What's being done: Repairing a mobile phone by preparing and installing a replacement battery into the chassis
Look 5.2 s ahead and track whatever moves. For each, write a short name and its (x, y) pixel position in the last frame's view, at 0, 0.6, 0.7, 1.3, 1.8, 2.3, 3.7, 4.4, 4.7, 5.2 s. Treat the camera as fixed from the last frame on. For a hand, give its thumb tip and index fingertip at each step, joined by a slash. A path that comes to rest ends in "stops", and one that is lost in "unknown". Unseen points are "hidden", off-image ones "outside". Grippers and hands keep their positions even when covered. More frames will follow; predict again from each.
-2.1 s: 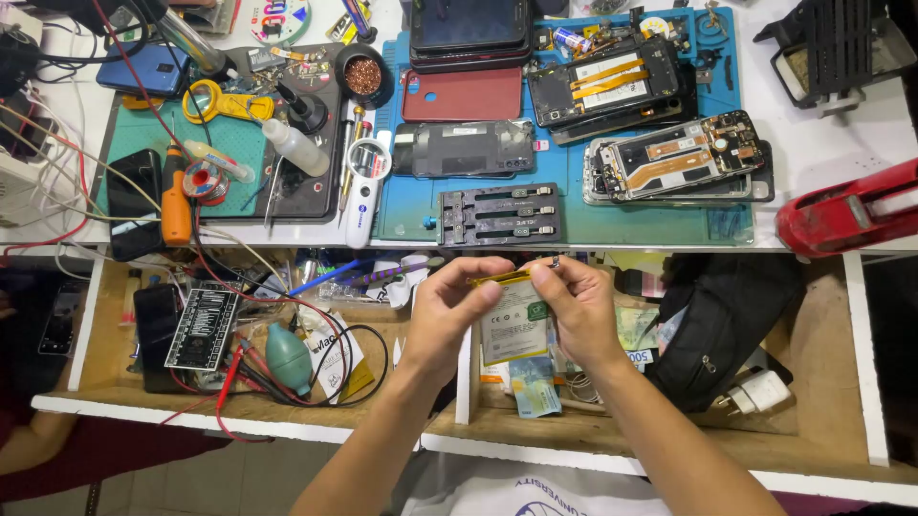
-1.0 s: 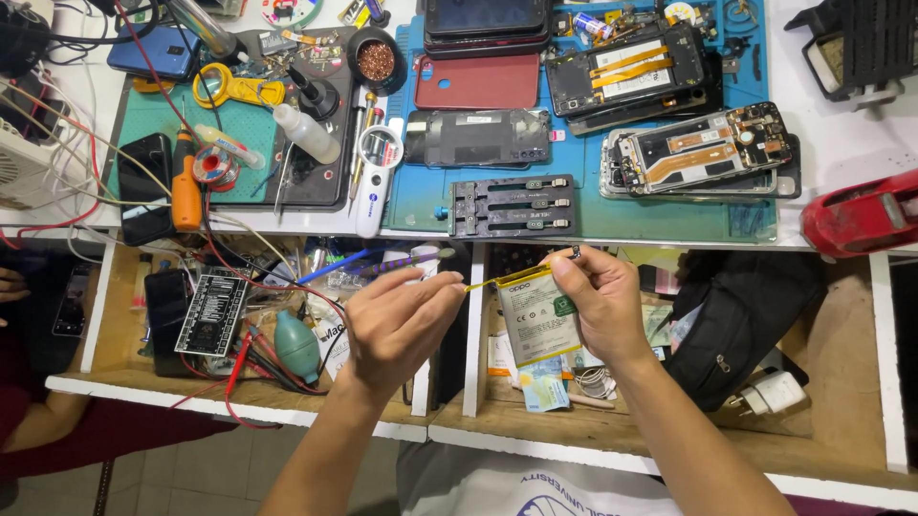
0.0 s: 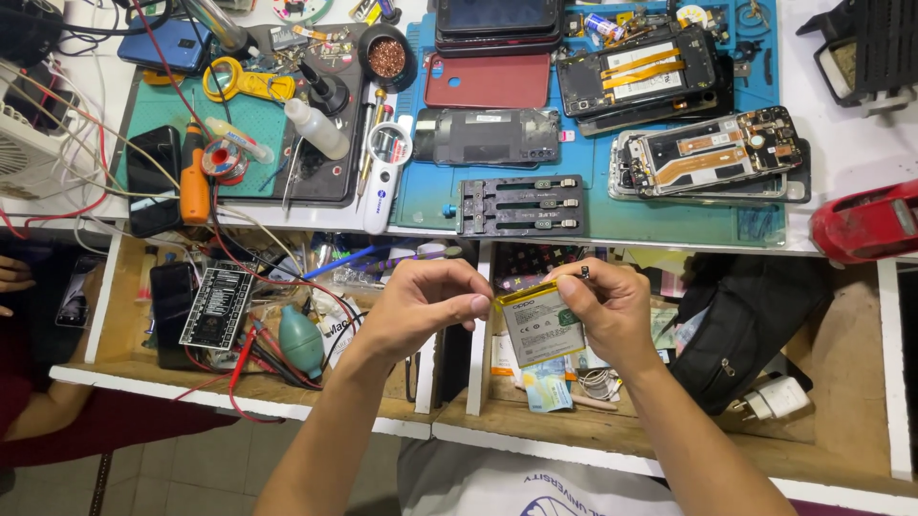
silver phone battery with yellow edges: (542, 324) (542, 326) (542, 326) (538, 311) (541, 303) (539, 304) (548, 297) (547, 298) (568, 302) (589, 299)
left hand: (488, 305)/(490, 299) (498, 313)/(500, 300) (497, 319)/(494, 306) (484, 305)/(477, 307) (492, 297)/(482, 307) (507, 313)/(496, 326) (510, 296)/(499, 295) (524, 308)/(514, 317) (552, 315)/(539, 322) (575, 317)/(561, 324)
right hand: (553, 279)/(546, 283) (555, 278)/(547, 285) (556, 279)/(549, 284) (558, 274)/(550, 279) (566, 268)/(553, 269) (571, 285)/(555, 278) (580, 250)/(570, 254) (586, 280)/(570, 272) (603, 302)/(584, 290) (601, 289)/(607, 290)

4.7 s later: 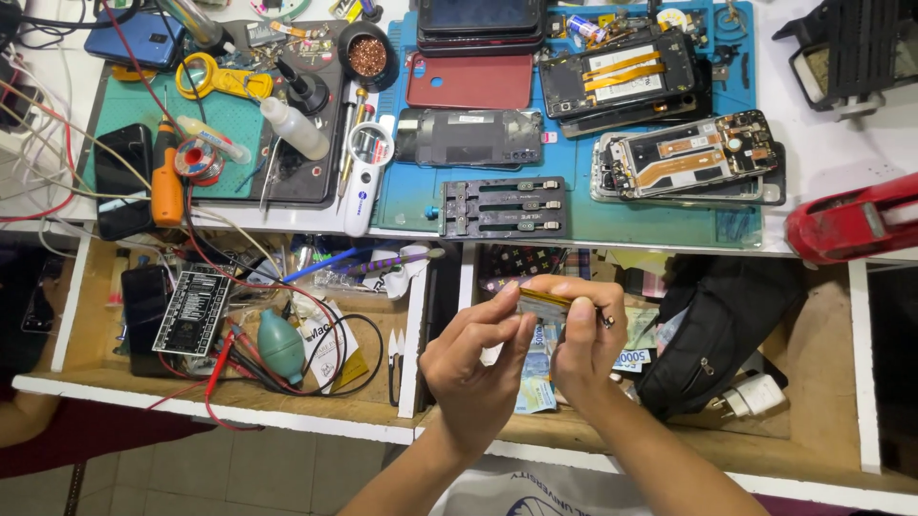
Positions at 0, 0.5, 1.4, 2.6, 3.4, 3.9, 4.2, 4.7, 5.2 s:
silver phone battery with yellow edges: (548, 305) (570, 303) (578, 307) (549, 296) (545, 300) (536, 306) (532, 311) stops
left hand: (533, 319)/(519, 326) (555, 321)/(541, 328) (567, 326)/(556, 333) (535, 295)/(509, 278) (528, 295)/(510, 290) (531, 288)/(513, 270) (524, 285)/(509, 280) (512, 288)/(506, 270) (500, 287)/(499, 276)
right hand: (583, 305)/(564, 293) (582, 293)/(588, 293) (594, 306)/(614, 296) (563, 279)/(571, 272) (549, 278)/(552, 272) (550, 276)/(551, 268) (532, 297)/(554, 262) (537, 283)/(557, 267) (524, 283)/(548, 266)

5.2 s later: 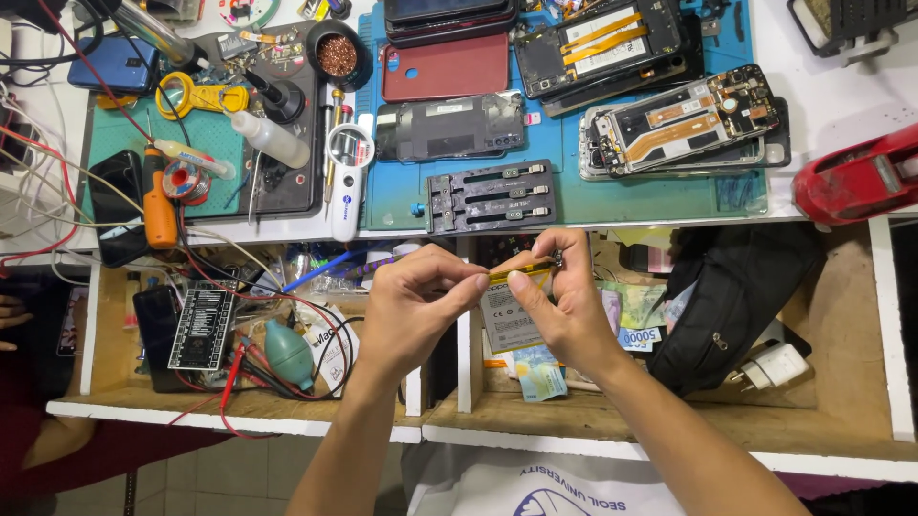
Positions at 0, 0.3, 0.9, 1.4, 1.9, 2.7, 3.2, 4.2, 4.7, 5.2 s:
silver phone battery with yellow edges: (514, 310) (510, 311) (507, 312) (509, 307) (493, 299) (500, 305) (505, 307) (493, 310) (498, 309) (460, 285)
left hand: (484, 283)/(483, 272) (488, 281)/(482, 277) (497, 273)/(493, 275) (490, 270)/(491, 275) (476, 267)/(477, 273) (487, 269)/(484, 274) (494, 267)/(491, 270) (490, 266)/(489, 271) (487, 257)/(494, 262) (779, 251)/(783, 250)
right hand: (508, 277)/(531, 257) (510, 290)/(535, 262) (512, 298)/(532, 233) (525, 306)/(527, 225) (509, 280)/(489, 262) (507, 266)/(503, 261) (509, 268)/(507, 265) (497, 266)/(492, 257) stops

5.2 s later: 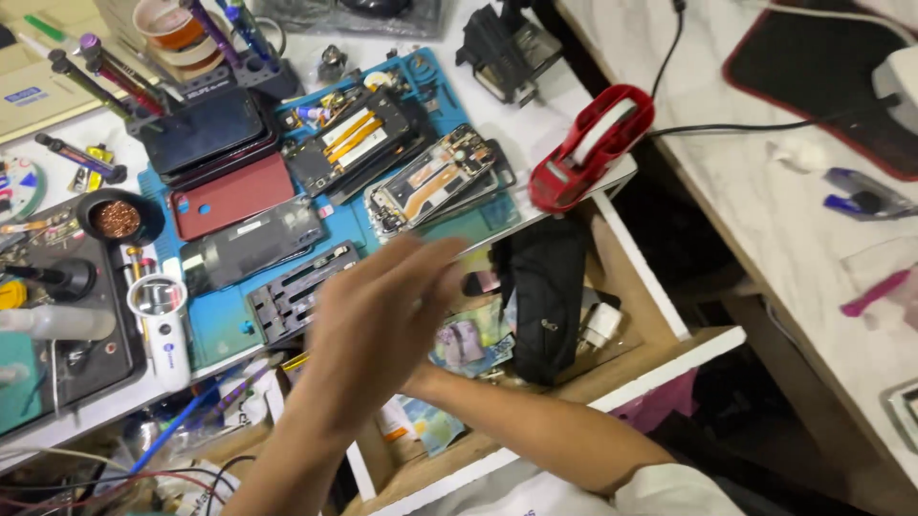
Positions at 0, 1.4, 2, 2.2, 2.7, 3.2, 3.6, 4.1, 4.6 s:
silver phone battery with yellow edges: (297, 381) (329, 377) (330, 381) (332, 374) (331, 368) (324, 376) stops
left hand: (457, 263)/(468, 260) (564, 186)/(558, 194) (545, 186)/(538, 191) (536, 204)/(532, 205) (271, 351)/(276, 338) (312, 354)/(308, 346) (320, 345)/(314, 341) stops

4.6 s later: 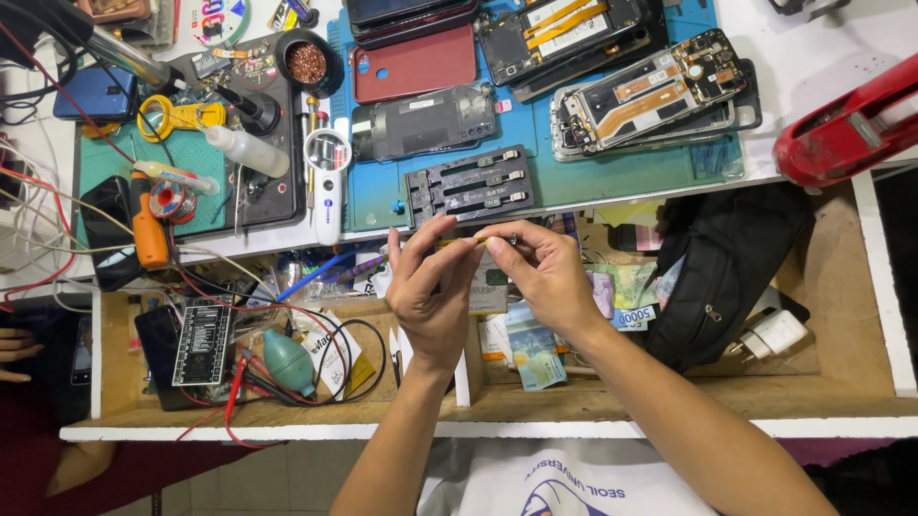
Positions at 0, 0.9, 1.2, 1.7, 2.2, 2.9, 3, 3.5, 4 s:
left hand: (479, 249)/(474, 245) (489, 256)/(482, 249) (417, 259)/(418, 253) (432, 248)/(431, 243) (434, 238)/(431, 234) (462, 292)/(457, 286) (478, 280)/(475, 275) (490, 251)/(486, 247) (492, 251)/(489, 249)

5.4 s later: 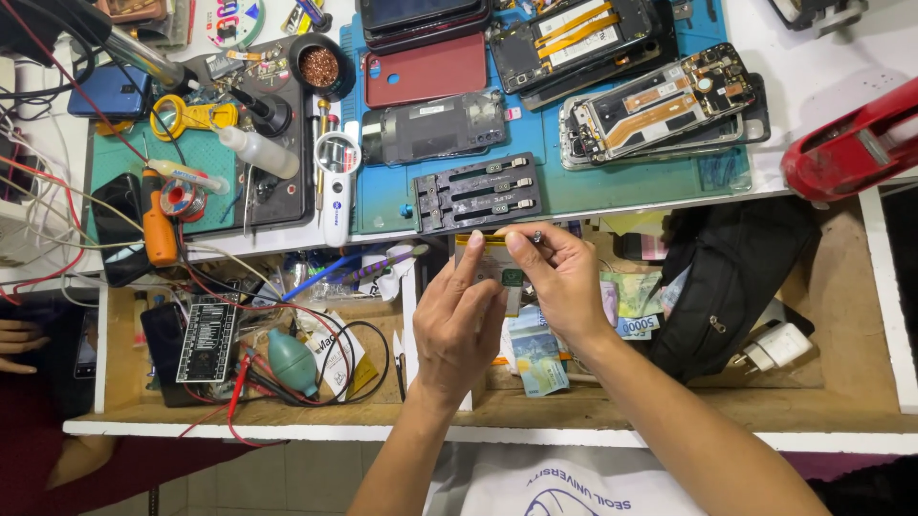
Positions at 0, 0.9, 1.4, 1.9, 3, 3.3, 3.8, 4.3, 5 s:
silver phone battery with yellow edges: (491, 272) (486, 272) (482, 278) (488, 288) (487, 289) (484, 290) (482, 291) (482, 292) (485, 278)
left hand: (502, 286)/(501, 290) (516, 306)/(516, 312) (507, 315)/(507, 323) (480, 320)/(485, 333) (454, 326)/(454, 333) (479, 314)/(477, 323) (490, 311)/(486, 320) (400, 271)/(398, 270) (487, 270)/(488, 268)
right hand: (503, 231)/(495, 227) (503, 234)/(488, 229) (499, 238)/(486, 232) (497, 249)/(498, 243) (493, 248)/(496, 240) (489, 250)/(492, 242) (483, 253)/(488, 242) (492, 252)/(494, 243) (492, 247)/(496, 238)

